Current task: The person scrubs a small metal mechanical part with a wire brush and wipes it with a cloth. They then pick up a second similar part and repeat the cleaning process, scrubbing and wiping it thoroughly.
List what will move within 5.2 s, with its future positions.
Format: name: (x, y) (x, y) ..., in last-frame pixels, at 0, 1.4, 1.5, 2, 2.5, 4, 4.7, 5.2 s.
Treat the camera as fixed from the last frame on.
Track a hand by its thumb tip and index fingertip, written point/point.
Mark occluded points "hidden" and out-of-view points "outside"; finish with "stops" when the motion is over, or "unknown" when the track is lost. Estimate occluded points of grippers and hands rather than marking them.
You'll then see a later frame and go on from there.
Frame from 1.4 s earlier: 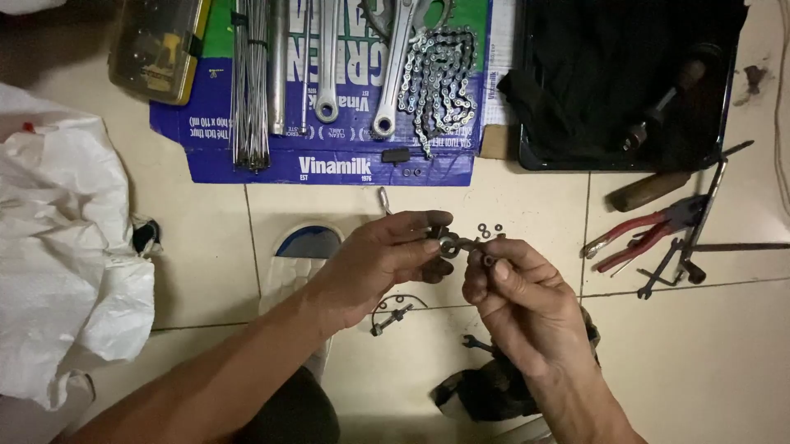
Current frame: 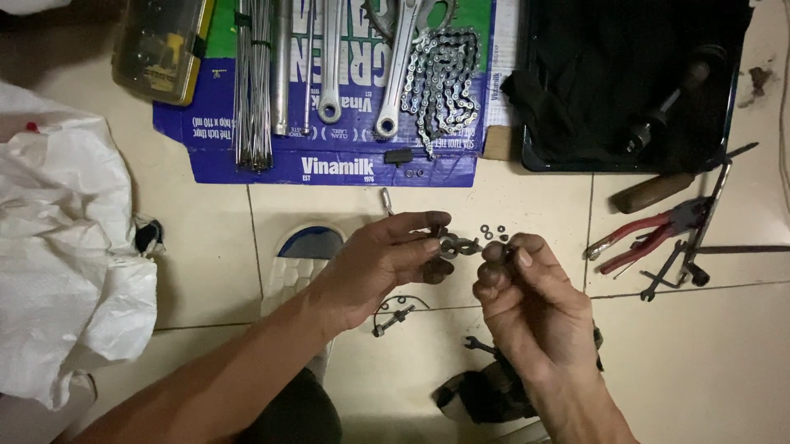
left hand: (435, 246)/(448, 225) (437, 250)/(455, 226) (437, 250)/(454, 227) (440, 256)/(457, 235) (442, 253)/(457, 232) (446, 263)/(465, 243) (445, 264)/(463, 238) (448, 269)/(465, 242)
right hand: (520, 257)/(517, 244) (456, 264)/(456, 247) (457, 264)/(455, 249) (458, 260)/(463, 251) (462, 263)/(461, 247) (469, 272)/(471, 259) (467, 273)/(471, 255) (466, 276)/(469, 268)

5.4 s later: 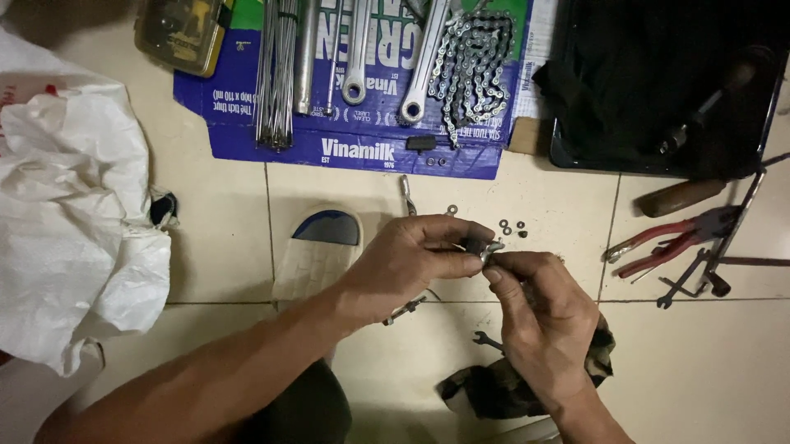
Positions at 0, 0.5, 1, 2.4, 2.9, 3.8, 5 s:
metal brake caliper arm with black pad: (486, 252) (487, 258) (490, 258) (485, 251) (487, 254) (487, 259) (484, 270)
left hand: (473, 267)/(491, 242) (473, 264)/(493, 239) (480, 267)/(498, 247) (476, 255)/(491, 237) (481, 260)/(493, 241) (476, 266)/(488, 240) (471, 277)/(483, 261)
right hand: (491, 273)/(494, 264) (496, 272)/(498, 267) (506, 269)/(499, 284) (495, 273)/(499, 262) (499, 280)/(501, 262) (502, 282)/(499, 267) (493, 289)/(488, 288)

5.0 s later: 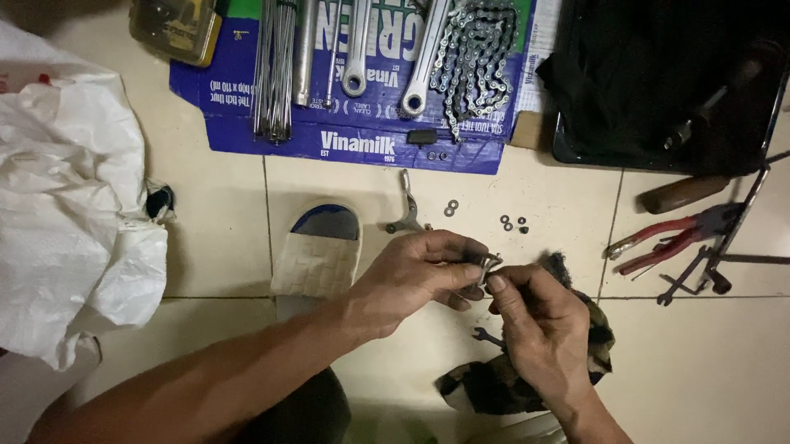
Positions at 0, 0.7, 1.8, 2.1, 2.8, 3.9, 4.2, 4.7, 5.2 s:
right hand: (495, 286)/(490, 285) (505, 287)/(496, 275) (492, 287)/(491, 270) (496, 288)/(490, 271) (498, 278)/(500, 274) (497, 287)/(503, 263) (495, 282)/(507, 260) (499, 278)/(494, 283) (499, 279)/(498, 276)

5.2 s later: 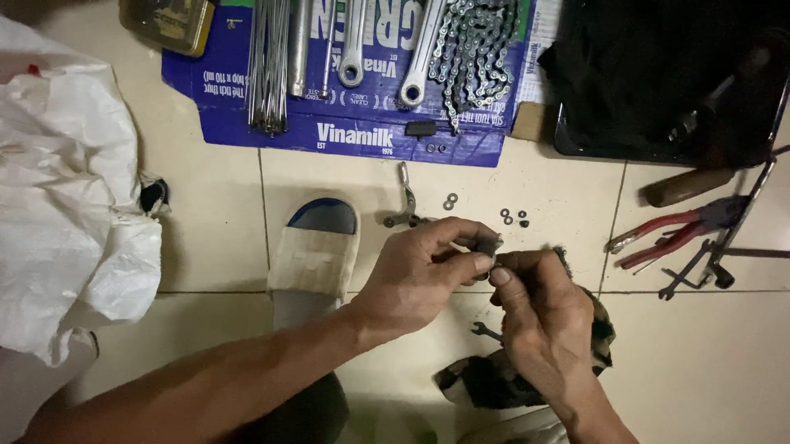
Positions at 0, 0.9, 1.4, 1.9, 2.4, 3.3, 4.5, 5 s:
metal brake caliper arm with black pad: (488, 252) (468, 286) (464, 290) (476, 311) (488, 290) (502, 275) (494, 263) (494, 268)
small open-ended wrench: (490, 333) (481, 330) (500, 330) (514, 322) (519, 326) (524, 318) (552, 309) (553, 298)
left hand: (480, 268)/(495, 244) (454, 250)/(474, 255) (458, 256)/(473, 263) (483, 279)/(485, 286) (481, 296)/(485, 296) (491, 281)/(490, 283) (490, 278)/(490, 271) (479, 281)/(484, 271)
right hand: (499, 275)/(499, 272) (491, 333)/(494, 323) (497, 340)/(496, 309) (508, 298)/(494, 301) (519, 286)/(508, 299) (523, 281)/(517, 297) (531, 313)/(517, 302) (525, 305)/(515, 290)

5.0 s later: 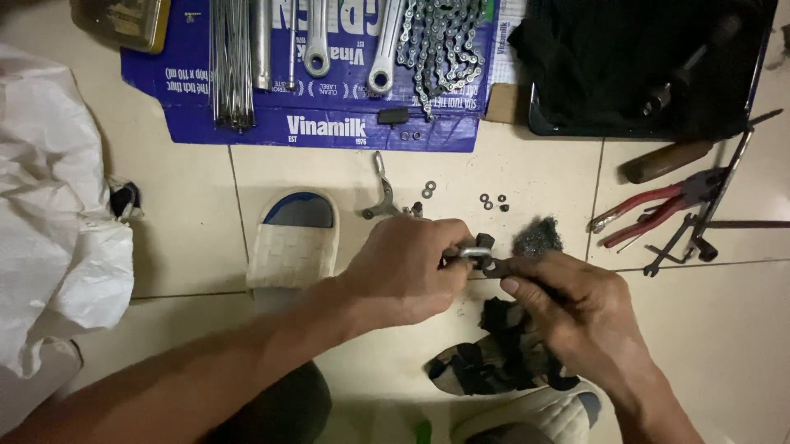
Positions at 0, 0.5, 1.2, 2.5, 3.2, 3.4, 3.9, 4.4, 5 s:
metal brake caliper arm with black pad: (474, 253) (475, 248) (468, 242) (465, 245) (456, 239) (461, 243) (486, 251) (506, 265) (497, 254)
small open-ended wrench: (531, 279) (534, 270) (519, 270) (521, 280) (474, 350) stops
steel wool scrubber: (537, 241) (537, 241) (537, 241) (537, 241) (545, 249) (545, 250) (566, 242) (627, 262) (592, 249)
left hand: (459, 267)/(464, 257) (462, 262)/(468, 256) (456, 260)/(464, 250) (457, 262)/(471, 236) (448, 262)/(460, 227) (461, 266)/(459, 240) (482, 274)/(491, 244) (499, 294)/(507, 268) (502, 277)/(513, 259)
right hand: (507, 288)/(496, 274) (504, 279)/(494, 263) (481, 278)/(482, 263) (488, 277)/(491, 275) (508, 278)/(548, 239) (516, 274)/(541, 232) (516, 248)/(526, 225) (607, 264)/(596, 242) (522, 271)/(538, 221)

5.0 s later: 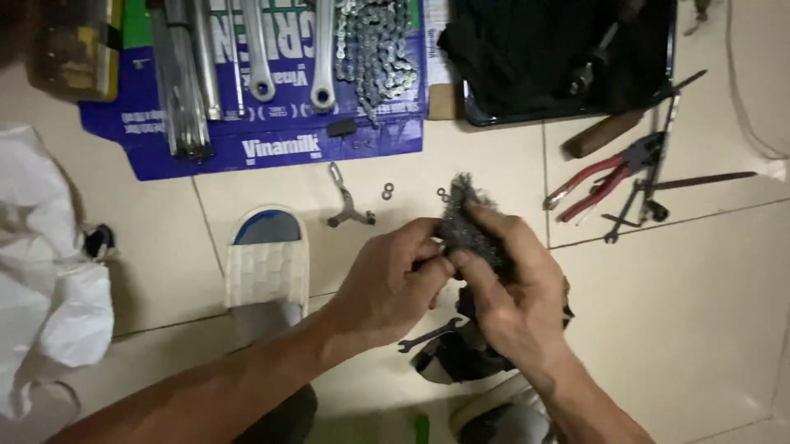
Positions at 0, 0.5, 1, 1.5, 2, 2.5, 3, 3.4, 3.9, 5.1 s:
metal brake caliper arm with black pad: (439, 248) (448, 239) (449, 240) (434, 227) (452, 233) (442, 230) (447, 233) (436, 239) (430, 242) hidden
steel wool scrubber: (472, 227) (499, 230) (489, 227) (517, 223) (511, 227) (481, 227) (502, 228) (474, 232) (465, 227) (455, 272)
left hand: (445, 268)/(456, 251) (444, 264)/(456, 232) (455, 260)/(462, 239) (432, 250)/(443, 231) (447, 258)/(460, 232) (440, 257)/(454, 232) (446, 260)/(455, 236) (442, 260)/(436, 243) (435, 262)/(432, 232) (411, 293)/(412, 298)
right hand: (463, 260)/(468, 212) (490, 264)/(525, 192) (495, 239)/(511, 200) (511, 249)/(528, 194) (518, 247)/(517, 208) (489, 242)/(488, 204) (498, 247)/(511, 201) (468, 245)/(485, 212) (460, 236)/(472, 216) (454, 291)/(454, 264)

